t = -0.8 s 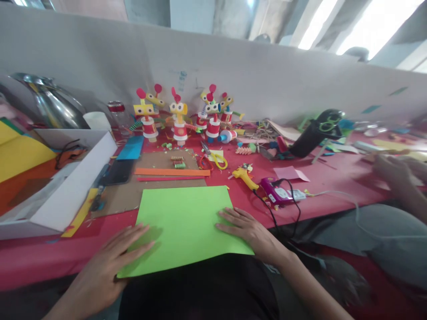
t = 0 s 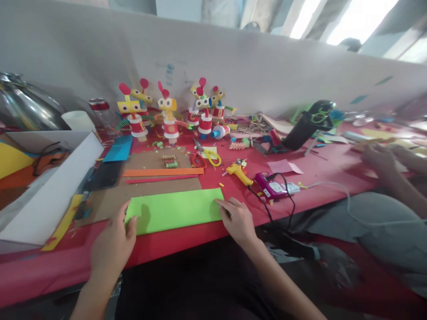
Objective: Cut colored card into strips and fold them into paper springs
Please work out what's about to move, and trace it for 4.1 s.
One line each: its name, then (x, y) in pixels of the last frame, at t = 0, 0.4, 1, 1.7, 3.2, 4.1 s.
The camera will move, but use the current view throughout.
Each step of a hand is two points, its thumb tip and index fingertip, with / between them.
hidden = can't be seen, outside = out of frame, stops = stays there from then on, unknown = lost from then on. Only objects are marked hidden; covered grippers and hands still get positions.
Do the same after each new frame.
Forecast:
green card sheet: (175, 210) (176, 209) (179, 209) (177, 209) (175, 207) (165, 167)
left hand: (133, 217)/(126, 203) (135, 216)/(137, 209) (135, 215)/(137, 207) (133, 217)/(140, 206) (167, 247)/(160, 223) (160, 171)/(159, 165)
right hand: (222, 205)/(215, 198) (221, 204)/(214, 198) (222, 205)/(217, 197) (218, 210)/(205, 199) (218, 232)/(206, 217) (212, 195)/(218, 176)

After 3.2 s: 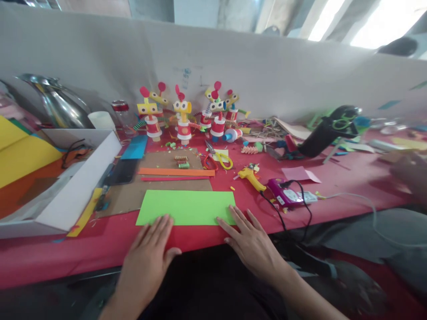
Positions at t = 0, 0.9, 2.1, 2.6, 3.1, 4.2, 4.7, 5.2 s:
green card sheet: (187, 207) (180, 168) (131, 157) (129, 157) (124, 159) (121, 158) (123, 158) (137, 156)
red and yellow scissors: (217, 158) (217, 158) (216, 152) (220, 159) (186, 205) (186, 206) (185, 206) (187, 198)
left hand: (178, 246)/(172, 222) (175, 171)/(174, 165) (138, 161)/(131, 158) (135, 158)/(129, 153) (129, 157)/(122, 155) (126, 156)/(119, 155) (128, 156)/(121, 155) (140, 160)/(133, 149)
right hand: (228, 236)/(217, 220) (225, 198)/(231, 179) (217, 162)/(219, 156) (217, 170)/(218, 160) (214, 206)/(193, 218) (211, 201)/(184, 216) (211, 199)/(186, 212) (207, 187)/(184, 208)

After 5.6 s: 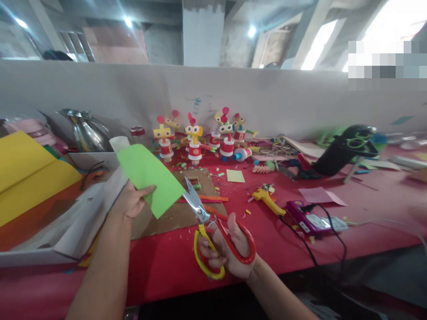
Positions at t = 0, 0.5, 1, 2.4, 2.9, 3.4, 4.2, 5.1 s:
green card sheet: (151, 179) (150, 179) (158, 181) (166, 188) (164, 186) (162, 191) (172, 202) (166, 198)
red and yellow scissors: (211, 227) (213, 228) (211, 223) (202, 214) (197, 207) (194, 212) (197, 205) (203, 224)
left hand: (157, 187)/(150, 172) (158, 189)/(153, 173) (162, 193)/(160, 178) (162, 184)/(159, 176) (164, 185)/(162, 178) (148, 177)/(149, 172) (163, 185)/(161, 180) (155, 183)/(153, 178)
right hand: (230, 210)/(202, 226) (234, 212)/(209, 234) (232, 205)/(203, 227) (216, 201)/(200, 221) (211, 195)/(192, 212) (205, 203)/(189, 218) (203, 195)/(180, 207) (223, 214)/(200, 230)

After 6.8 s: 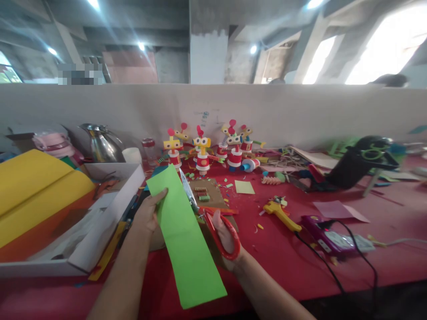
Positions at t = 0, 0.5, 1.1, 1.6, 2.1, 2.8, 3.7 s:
green card sheet: (183, 233) (187, 234) (181, 238) (174, 215) (119, 234) (111, 257) hidden
red and yellow scissors: (206, 218) (209, 216) (226, 204) (241, 188) stops
orange card strips: (225, 212) (225, 212) (225, 212) (225, 212) (203, 211) (184, 210) (197, 202)
thin red card strip: hidden hidden hidden hidden (180, 213) (180, 213) (196, 197)
left hand: (168, 192)/(171, 189) (175, 196)/(175, 193) (173, 200)/(174, 195) (159, 194)/(158, 188) (129, 189)/(130, 199) (125, 188)/(128, 193) unknown
right hand: (211, 207)/(187, 218) (213, 205)/(195, 217) (236, 197)/(215, 211) (242, 193)/(235, 185) unknown

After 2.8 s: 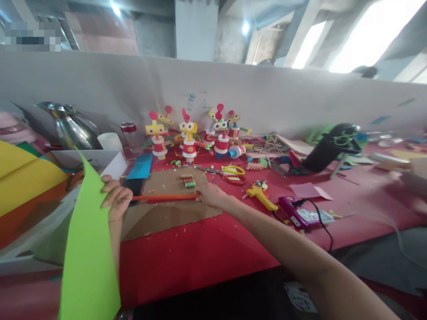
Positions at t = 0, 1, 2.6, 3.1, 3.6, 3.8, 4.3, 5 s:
green card sheet: (88, 249) hidden (183, 218) (183, 218) (182, 232) (183, 247) (189, 238) (189, 237)
orange card strips: (165, 197) (178, 188) (182, 194) stops
thin red card strip: (160, 202) (182, 184) stops
right hand: (197, 199)/(196, 196) (190, 184)/(179, 190) (209, 211)/(209, 209) (200, 239)/(198, 219) (216, 244)/(214, 248) (223, 257)/(217, 261) (212, 227)/(217, 227) (211, 226)/(216, 225)

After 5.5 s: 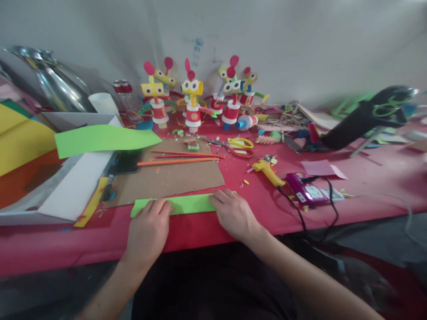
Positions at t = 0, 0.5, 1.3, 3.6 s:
left hand: (170, 211)/(172, 204) (181, 238)/(182, 210) (171, 205)/(174, 202) unknown
right hand: (216, 205)/(212, 205) (197, 237)/(203, 205) (231, 203)/(232, 193) (242, 151)/(235, 137)

